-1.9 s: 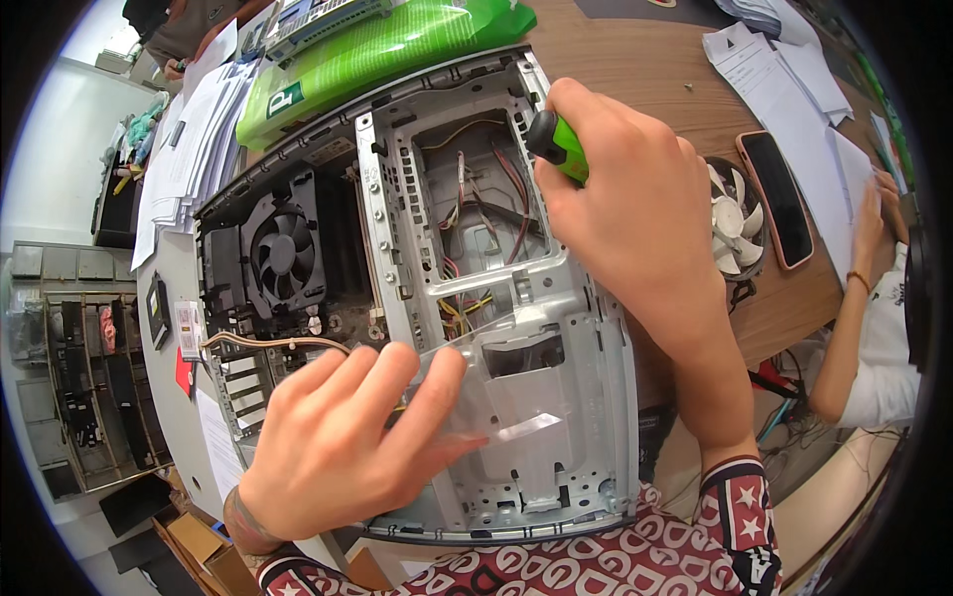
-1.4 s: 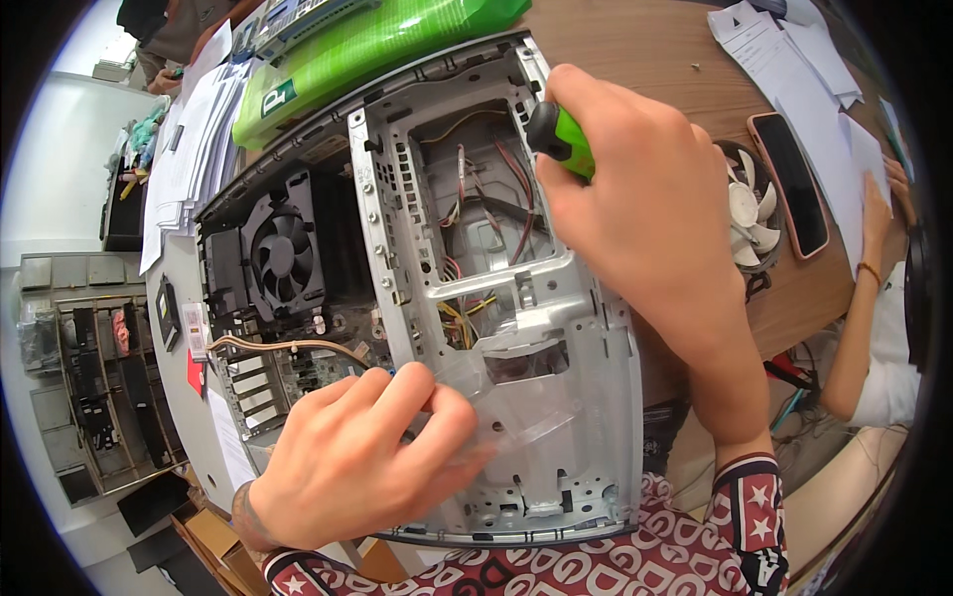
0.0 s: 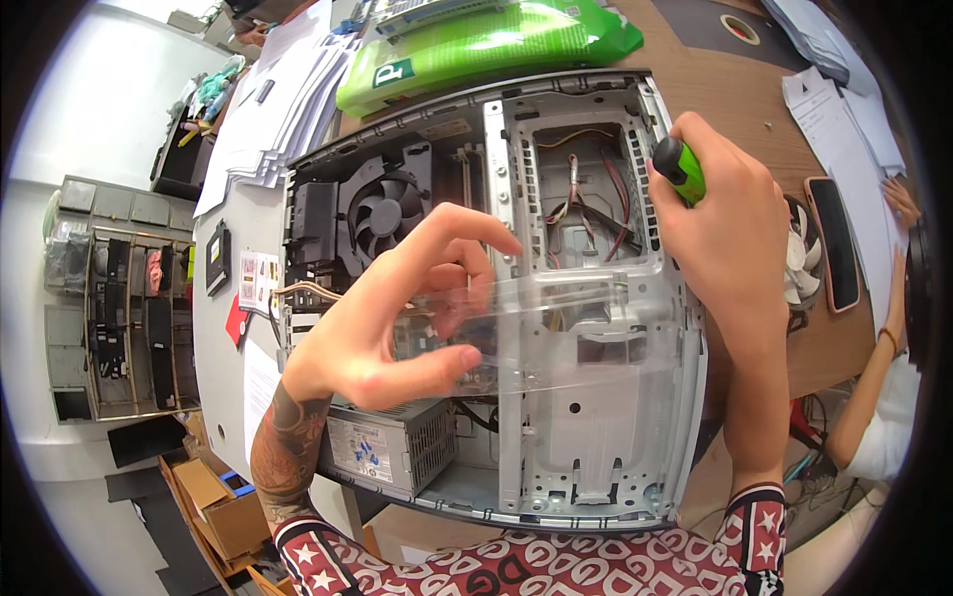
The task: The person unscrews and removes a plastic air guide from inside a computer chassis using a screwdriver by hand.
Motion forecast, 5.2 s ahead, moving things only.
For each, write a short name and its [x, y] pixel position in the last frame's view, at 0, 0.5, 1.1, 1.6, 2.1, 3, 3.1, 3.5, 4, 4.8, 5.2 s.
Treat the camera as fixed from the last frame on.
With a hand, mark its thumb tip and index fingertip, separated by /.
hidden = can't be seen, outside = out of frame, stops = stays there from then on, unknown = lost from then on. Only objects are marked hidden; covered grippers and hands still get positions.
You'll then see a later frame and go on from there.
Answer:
green and black screwdriver: [681, 170] [683, 169] [682, 169] [681, 175] [601, 180] [742, 68] hidden hidden hidden hidden [823, 503]
clear plastic cover: [536, 331] [517, 323] [516, 263] [478, 132] [427, 81] [361, 147] [378, 159] [450, 301] [491, 335] [586, 452] [578, 442]
left hand: [470, 368]/[493, 241] [445, 343]/[482, 249] [430, 302]/[429, 198] [403, 229]/[393, 125] [387, 248]/[411, 129] [436, 286]/[397, 224] [450, 298]/[413, 259] [492, 403]/[426, 283] [522, 415]/[459, 318] [542, 465]/[545, 468] [538, 463]/[559, 450]
right hand: [668, 176]/[683, 148] [663, 162]/[689, 158] [668, 179]/[686, 158] [666, 177]/[691, 166] [517, 222]/[544, 181] [575, 67]/[633, 87] unknown

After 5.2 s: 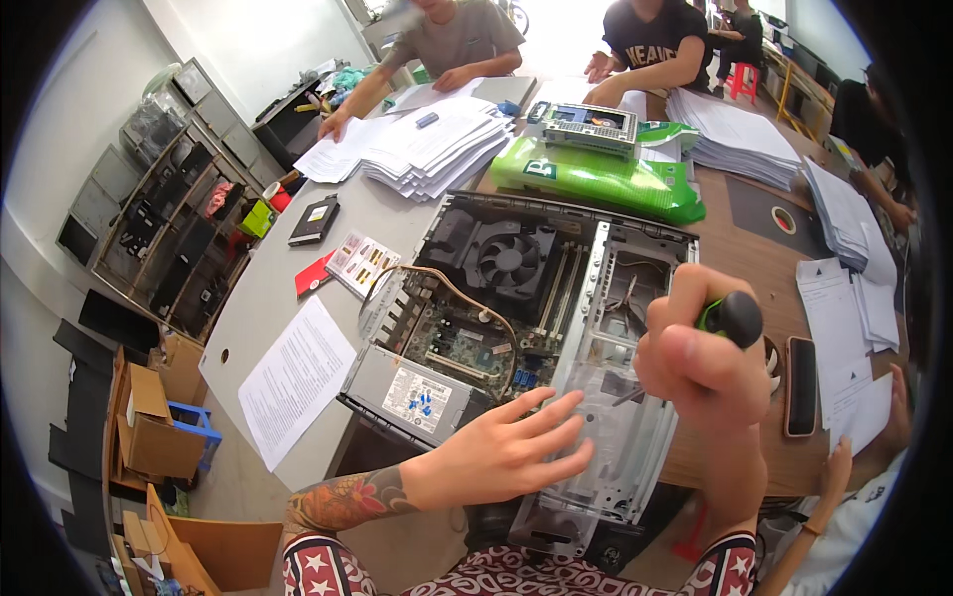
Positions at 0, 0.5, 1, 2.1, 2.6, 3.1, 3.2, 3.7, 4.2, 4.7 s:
green and black screwdriver: [719, 320] [710, 332] [702, 335] [713, 334] [715, 328] [713, 349] [694, 359] [697, 338] [677, 362] [705, 370]
clear plastic cover: [584, 447] [595, 453] [600, 450] [598, 456] [601, 456] [593, 454] [587, 456] [587, 459] [582, 461] [578, 481]
left hand: [548, 459]/[570, 448] [545, 478]/[583, 445] [549, 480]/[576, 457] [552, 519]/[561, 492] [533, 519]/[548, 494] [537, 517]/[541, 499] [537, 517]/[539, 497] [539, 511]/[521, 497] [533, 518]/[510, 505] [515, 535]/[511, 509]
right hand: [676, 331]/[687, 359] [664, 337]/[687, 357] [656, 340]/[678, 361] [656, 343]/[682, 365] [667, 338]/[691, 358] [648, 363]/[671, 380] [635, 371]/[657, 387] [637, 350]/[662, 376] [611, 370]/[651, 376] [621, 380]/[653, 385]

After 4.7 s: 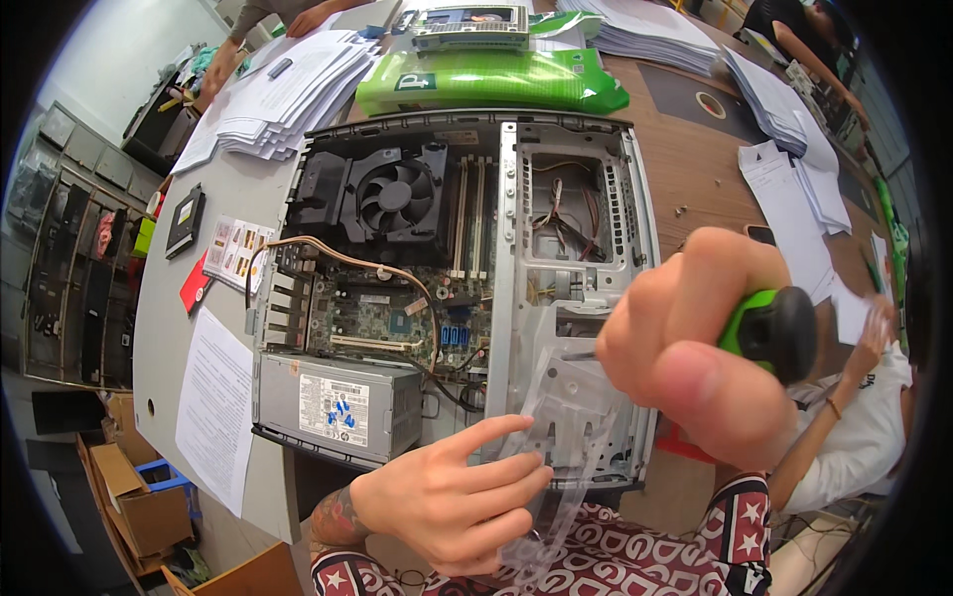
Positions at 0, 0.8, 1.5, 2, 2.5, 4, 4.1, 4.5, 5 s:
green and black screwdriver: [759, 331] [723, 364] [703, 362] [718, 358] [728, 395] [755, 405] [729, 406] [681, 382] [737, 409]
clear plastic cover: [563, 454] [555, 445] [553, 438] [555, 454] [552, 460] [554, 450] [552, 450] [563, 489] [549, 451]
left hand: [510, 538]/[495, 511] [520, 537]/[531, 504] [532, 533]/[561, 448] [525, 512]/[567, 434] [522, 518]/[564, 440] [520, 505]/[554, 448] [518, 508]/[555, 449] [527, 505]/[561, 450] [526, 508]/[562, 450]
right hand: [627, 368]/[672, 356] [619, 401]/[662, 393] [599, 388]/[638, 387] [611, 379]/[651, 379] [601, 422]/[642, 419] [597, 435]/[645, 426] [586, 429]/[633, 423] [579, 424]/[620, 416] [608, 441]/[657, 420]

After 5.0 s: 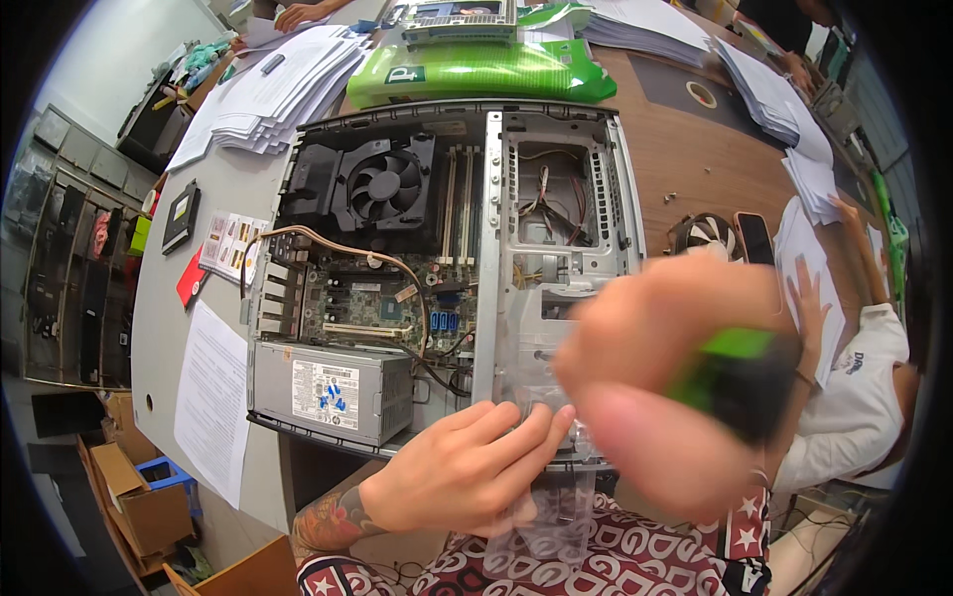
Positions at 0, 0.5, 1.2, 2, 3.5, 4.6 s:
green and black screwdriver: [727, 380] [789, 374] [801, 392] [738, 350] [716, 345] [778, 399]
clear plastic cover: [545, 435] [561, 427] [566, 426] [562, 428] [561, 436] [564, 421]
left hand: [521, 492]/[558, 433] [526, 490]/[572, 410] [533, 489]/[571, 411] [534, 497]/[570, 427] [534, 493]/[577, 415] [541, 493]/[576, 411]
right hand: [596, 409]/[646, 391] [676, 408]/[716, 402] [629, 393]/[683, 388] [642, 365]/[681, 382] [581, 355]/[627, 370] [636, 414]/[672, 421]

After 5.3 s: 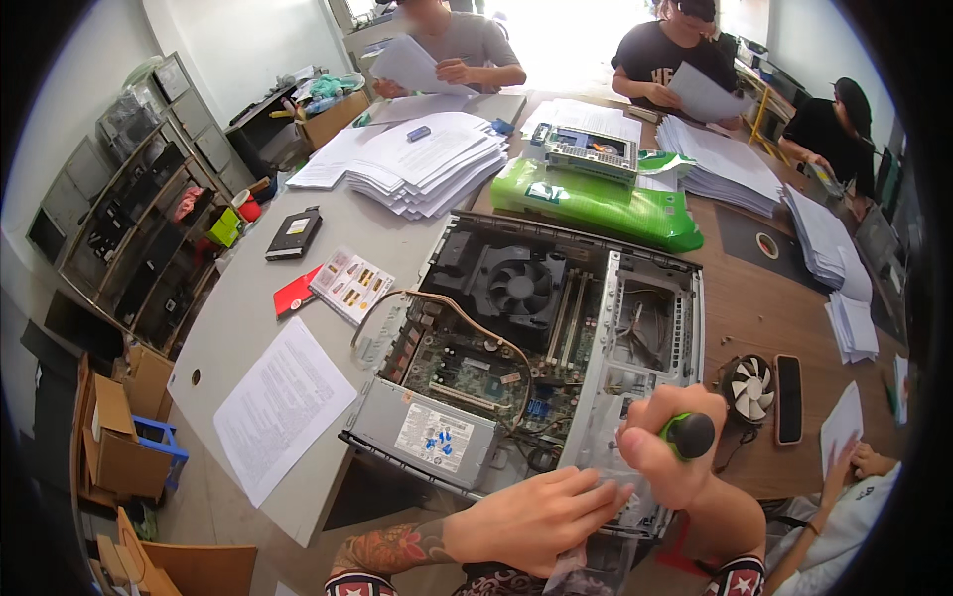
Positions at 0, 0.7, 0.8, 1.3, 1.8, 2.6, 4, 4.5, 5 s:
green and black screwdriver: [686, 434] [718, 438] [731, 448] [734, 440] [700, 433] [709, 427] [747, 413] [715, 414] [759, 441]
right hand: [642, 444]/[662, 455] [656, 442]/[675, 454] [653, 449]/[673, 461] [667, 445]/[689, 457] [651, 439]/[669, 447] [657, 432]/[679, 438] [666, 424]/[691, 429] [669, 418]/[689, 430] [658, 427]/[678, 434]

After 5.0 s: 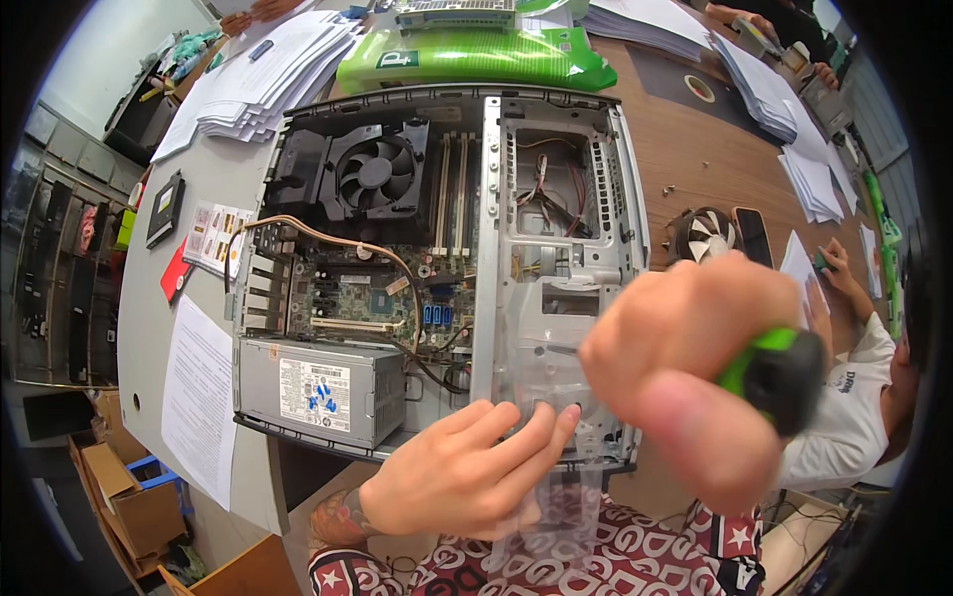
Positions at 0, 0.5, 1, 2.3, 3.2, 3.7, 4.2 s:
green and black screwdriver: [765, 377] [665, 376] [637, 385] [747, 424] [654, 390] [592, 409] [563, 341]
clear plastic cover: [548, 432] [539, 434] [539, 441] [544, 437] [535, 530] [531, 530] [526, 474]
left hand: [522, 494]/[559, 410] [522, 497]/[553, 415] [519, 496]/[555, 411] [519, 495]/[540, 435] [522, 486]/[525, 457] [519, 484]/[531, 450] [487, 531]/[523, 532]
right hand: [576, 362]/[617, 366] [556, 401]/[601, 398] [528, 418]/[586, 412] [628, 486]/[681, 467] [545, 439]/[601, 429] [514, 436]/[567, 426] [501, 391]/[563, 373]

